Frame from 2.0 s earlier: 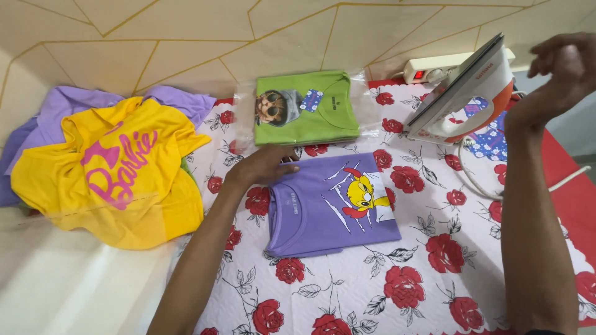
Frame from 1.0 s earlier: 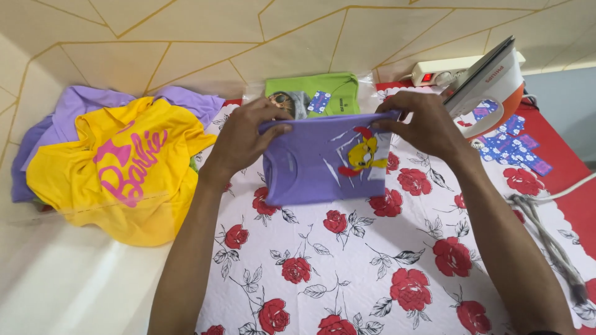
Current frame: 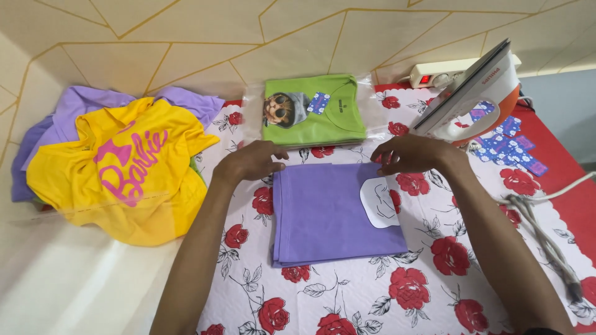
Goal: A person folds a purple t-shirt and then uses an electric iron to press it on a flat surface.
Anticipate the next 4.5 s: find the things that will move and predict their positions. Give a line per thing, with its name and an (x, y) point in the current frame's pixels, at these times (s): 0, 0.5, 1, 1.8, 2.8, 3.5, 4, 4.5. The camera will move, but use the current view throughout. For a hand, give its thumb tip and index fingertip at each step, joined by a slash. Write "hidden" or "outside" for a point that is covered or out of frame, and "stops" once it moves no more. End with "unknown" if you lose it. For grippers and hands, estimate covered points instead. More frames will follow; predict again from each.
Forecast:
white and orange electric iron: (473, 100) (473, 100) (470, 100) (366, 195) (344, 212) (346, 221) (371, 210) (383, 220)
right hand: (381, 173)/(376, 164) (495, 67)/(511, 28) (492, 117)/(478, 109) (342, 182)/(334, 168) (314, 208)/(307, 194) (317, 217)/(304, 202) (351, 204)/(333, 190) (379, 225)/(352, 216)

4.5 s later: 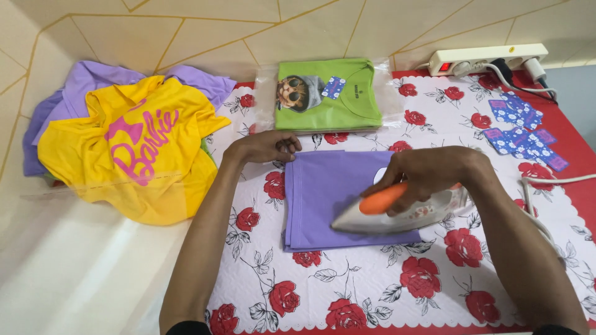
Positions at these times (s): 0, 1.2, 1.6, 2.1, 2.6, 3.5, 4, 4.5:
white and orange electric iron: (400, 208) (382, 168) (367, 175) (355, 171) (354, 168) (350, 169) (353, 170) (355, 172)
right hand: (395, 213)/(367, 204) (358, 153)/(350, 139) (344, 167)/(337, 157) (329, 160)/(325, 145) (332, 153)/(327, 139) (331, 155)/(325, 140) (334, 158)/(329, 141) (336, 161)/(327, 144)

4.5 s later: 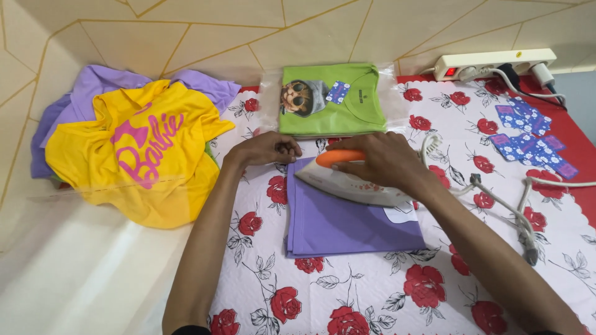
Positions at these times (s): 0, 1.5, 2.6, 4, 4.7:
white and orange electric iron: (359, 178) (357, 178) (386, 176) (385, 214) (370, 221)
right hand: (339, 166)/(330, 149) (333, 158)/(330, 141) (366, 169)/(350, 153) (366, 220)/(336, 211) (350, 232)/(320, 222)

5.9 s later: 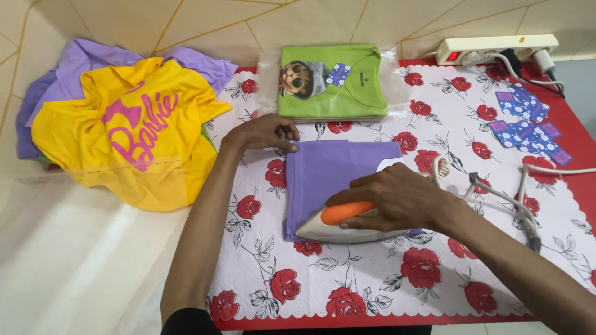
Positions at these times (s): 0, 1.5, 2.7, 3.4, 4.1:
white and orange electric iron: (365, 219) (431, 160) (387, 147) (362, 151) (349, 152)
right hand: (341, 223)/(330, 206) (415, 151)/(398, 136) (361, 133)/(356, 119) (337, 145)/(326, 131) (323, 142)/(316, 129)

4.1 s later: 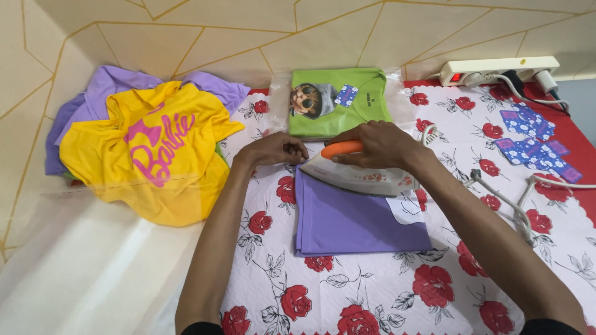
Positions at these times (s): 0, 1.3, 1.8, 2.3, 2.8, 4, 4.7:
white and orange electric iron: (359, 169) (359, 188) (360, 196) (364, 224) (358, 228) (409, 220) (398, 244)
right hand: (335, 160)/(327, 147) (335, 190)/(322, 175) (330, 191)/(321, 180) (336, 227)/(320, 216) (327, 223)/(318, 213) (384, 199)/(383, 183) (375, 248)/(354, 230)

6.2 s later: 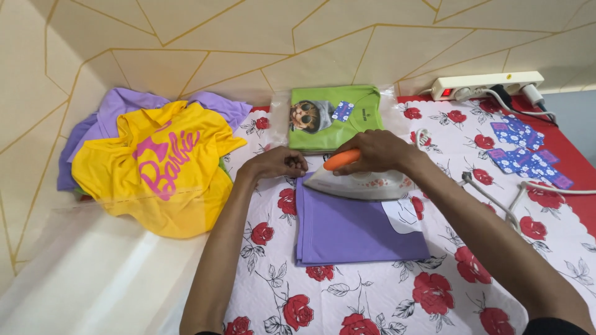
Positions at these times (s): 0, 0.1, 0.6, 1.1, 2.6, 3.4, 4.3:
white and orange electric iron: (360, 177) (361, 176) (388, 178) (427, 183) (495, 94) (473, 110) (473, 110)
left hand: (306, 178)/(307, 171) (305, 177)/(307, 170) (305, 178)/(307, 170) (306, 178)/(307, 171) (307, 175)/(309, 173) (312, 180)/(306, 176) (316, 175)/(334, 161)
right hand: (336, 175)/(332, 159) (335, 173)/(333, 158) (361, 167)/(361, 154) (408, 167)/(410, 154) (548, 77)/(514, 99) (559, 104)/(538, 105) (367, 184)/(365, 174)

